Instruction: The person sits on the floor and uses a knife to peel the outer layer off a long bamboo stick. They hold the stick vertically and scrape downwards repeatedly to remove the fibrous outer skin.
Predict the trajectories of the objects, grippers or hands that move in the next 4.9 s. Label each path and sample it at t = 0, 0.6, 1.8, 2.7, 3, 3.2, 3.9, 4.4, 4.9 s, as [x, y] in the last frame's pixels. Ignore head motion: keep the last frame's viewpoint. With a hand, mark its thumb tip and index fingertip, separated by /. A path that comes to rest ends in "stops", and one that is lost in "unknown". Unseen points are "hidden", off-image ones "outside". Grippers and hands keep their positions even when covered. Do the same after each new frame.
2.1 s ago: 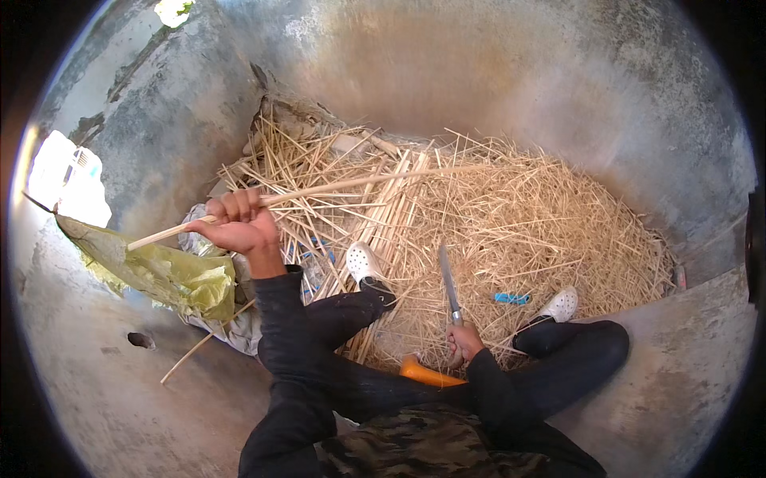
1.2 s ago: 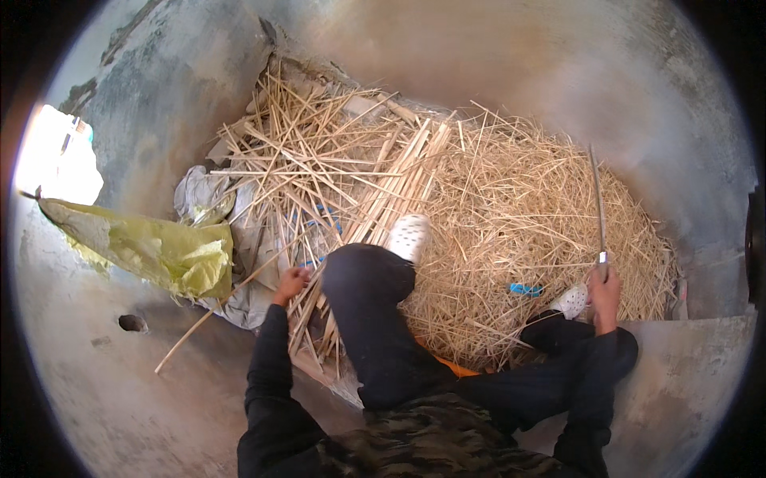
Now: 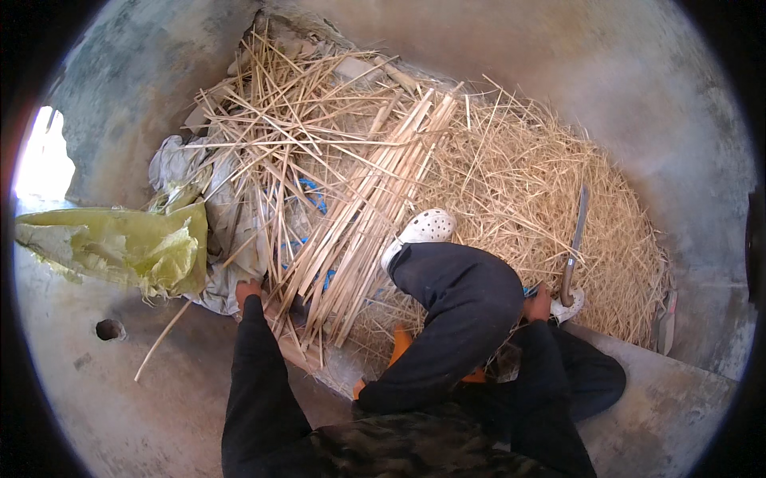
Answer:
left hand: [251, 279]/[246, 283] [375, 281]/[367, 273] [366, 281]/[353, 270] [348, 278]/[343, 276] [344, 283]/[336, 285] [339, 296]/[326, 298] [340, 281]/[329, 271] [360, 279]/[356, 274] [358, 284]/[357, 295]

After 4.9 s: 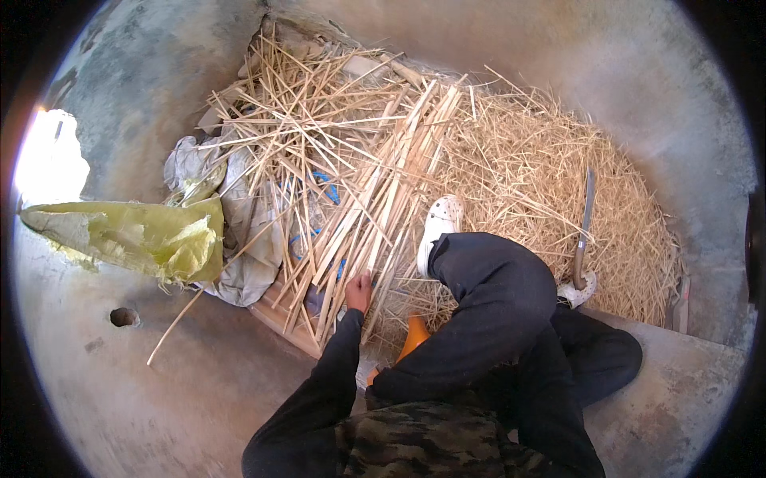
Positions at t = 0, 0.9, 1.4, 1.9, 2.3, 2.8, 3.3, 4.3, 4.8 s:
blue utility knife: [539, 274] [539, 274] [519, 271] [522, 272] [532, 268] [586, 317] [655, 403] [615, 441] [590, 365]
wide flat bamboo strip: [385, 215] [355, 217] [208, 279] [332, 139] [486, 121] [511, 70] outside [567, 229] [565, 148]
left hand: [368, 272]/[367, 283] [295, 314]/[292, 329] [158, 377]/[153, 374] [273, 271]/[266, 259] [386, 277]/[377, 258] [435, 270]/[428, 245] [545, 278]/[539, 229] [528, 335]/[521, 279] [567, 251]/[563, 203]
right hand: [533, 275]/[551, 265] [539, 268]/[557, 251] [519, 270]/[517, 260] [520, 265]/[523, 257] [520, 264]/[526, 256] [568, 288]/[574, 278] [630, 342]/[635, 331] [592, 384]/[634, 358] [548, 316]/[603, 286]

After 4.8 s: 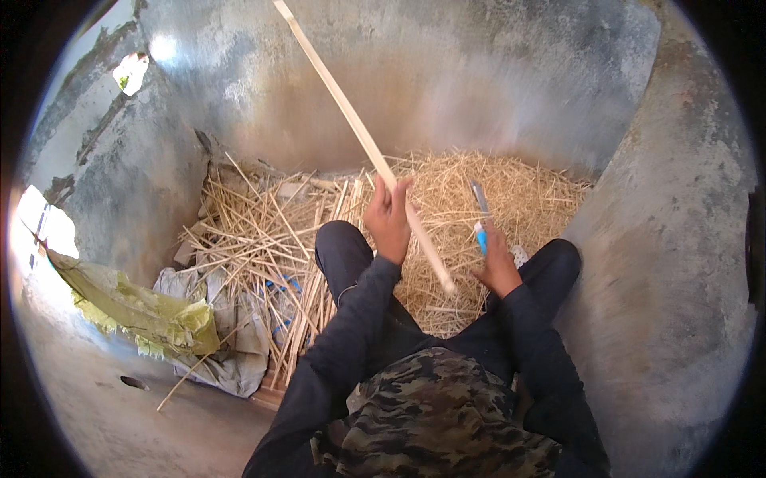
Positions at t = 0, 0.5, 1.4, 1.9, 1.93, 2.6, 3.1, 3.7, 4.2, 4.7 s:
blue utility knife: [482, 241] [488, 224] [453, 166] [462, 159] [464, 159] [501, 161] [489, 156] [496, 156] [410, 182] [429, 190]
wide flat bamboo strip: [370, 146] [327, 91] [315, 117] [312, 128] [312, 136] [390, 173] [430, 178] [456, 182] [406, 175] [418, 197]
left hand: [400, 184]/[393, 172] [389, 131]/[362, 119] [393, 144]/[370, 138] [385, 153]/[372, 146] [383, 152]/[371, 147] [345, 205]/[335, 209] [398, 213]/[389, 224] [424, 232]/[433, 232] [399, 210]/[401, 209] [411, 232]/[407, 225]
right hand: [473, 269]/[491, 220] [493, 236]/[492, 219] [439, 172]/[444, 178] [444, 163]/[453, 173] [445, 163]/[455, 173] [494, 160]/[495, 152] [476, 147]/[472, 155] [484, 147]/[485, 155] [411, 187]/[417, 190] [419, 190]/[443, 203]

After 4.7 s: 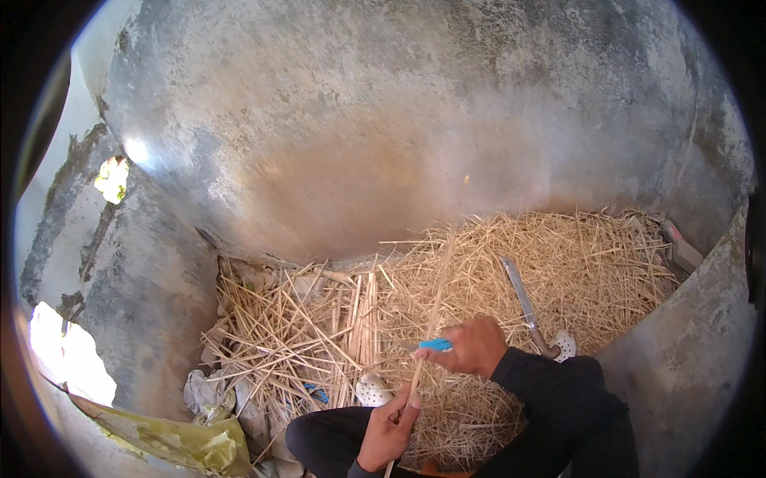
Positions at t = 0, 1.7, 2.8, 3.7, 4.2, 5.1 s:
blue utility knife: [436, 345] [455, 282] [536, 224] [438, 341] [460, 290] [539, 235]
wide flat bamboo strip: [425, 349] [430, 333] [437, 353] [420, 336] [439, 349] [455, 377]
left hand: [417, 404]/[415, 385] [418, 431]/[432, 431] [403, 441]/[421, 436] [407, 424]/[427, 405] [419, 441]/[439, 422] [417, 457]/[440, 458]
right hand: [422, 350]/[459, 348] [444, 298]/[480, 284] [520, 208]/[536, 238] [423, 368]/[471, 332] [444, 315]/[479, 291] [537, 205]/[536, 247]

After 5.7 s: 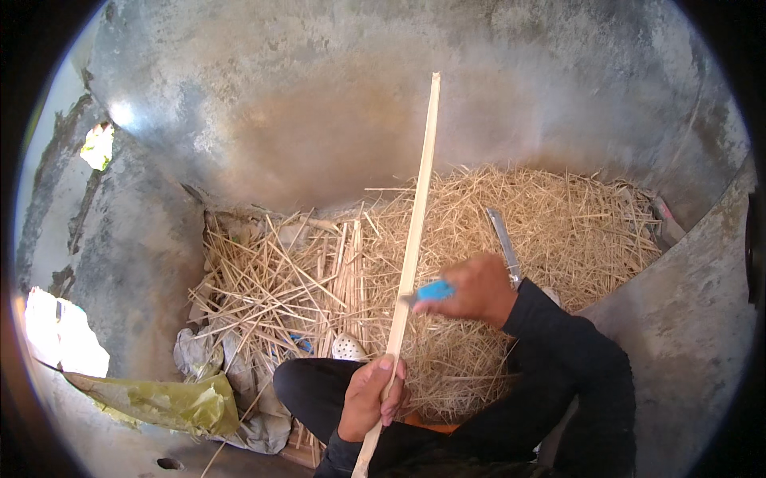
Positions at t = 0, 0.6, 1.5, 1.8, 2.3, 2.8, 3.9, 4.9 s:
blue utility knife: [433, 292] [436, 258] [405, 324] [408, 316] [445, 215] [488, 162] [427, 265] [412, 302]
wide flat bamboo strip: [408, 277] [407, 289] [380, 295] [382, 290] [405, 299] [432, 299] [395, 279] [387, 283]
left hand: [383, 359]/[404, 375] [382, 378]/[401, 395] [363, 370]/[382, 388] [362, 372]/[377, 392] [378, 383]/[388, 405] [392, 402]/[405, 421] [380, 364]/[394, 382] [365, 372]/[380, 392]
right hand: [420, 324]/[461, 298] [419, 285]/[460, 259] [397, 331]/[434, 306] [396, 340]/[433, 309] [426, 230]/[460, 227] [468, 158]/[484, 173] [410, 287]/[452, 266] [400, 328]/[440, 293]

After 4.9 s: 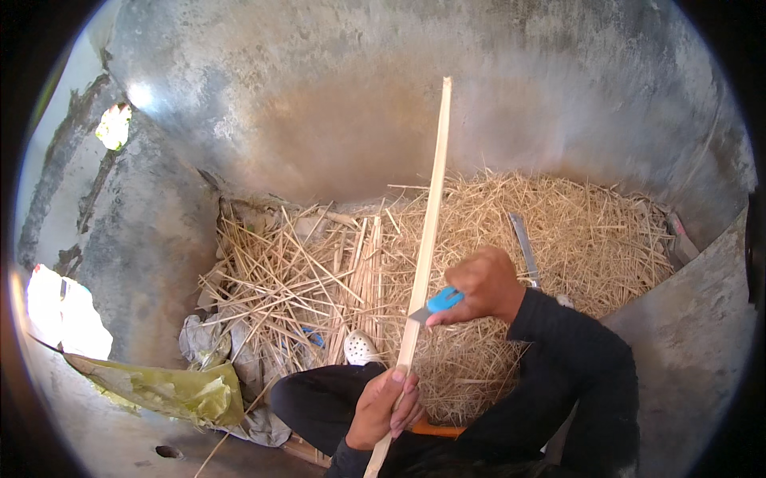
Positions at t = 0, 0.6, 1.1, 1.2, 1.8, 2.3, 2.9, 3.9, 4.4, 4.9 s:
blue utility knife: [443, 301] [438, 282] [483, 208] [454, 260] [531, 181] [493, 230] [443, 302] [460, 255] [518, 181] [533, 194]
wide flat bamboo strip: [421, 281] [410, 283] [438, 292] [425, 291] [475, 317] [443, 317] [410, 296] [423, 298] [463, 307] [454, 310]
left hand: [394, 370]/[408, 391] [390, 367]/[401, 388] [406, 392]/[416, 409] [399, 391]/[409, 408] [428, 430]/[436, 444] [417, 396]/[430, 411] [402, 348]/[421, 352] [410, 365]/[426, 376] [433, 391]/[444, 402] [427, 390]/[442, 400]
right hand: [430, 327]/[470, 294] [424, 290]/[460, 267] [462, 224]/[480, 222] [441, 266]/[453, 247] [518, 178]/[536, 189] [484, 208]/[490, 241] [431, 313]/[473, 297] [443, 269]/[477, 266] [498, 178]/[523, 199] [513, 187]/[540, 214]

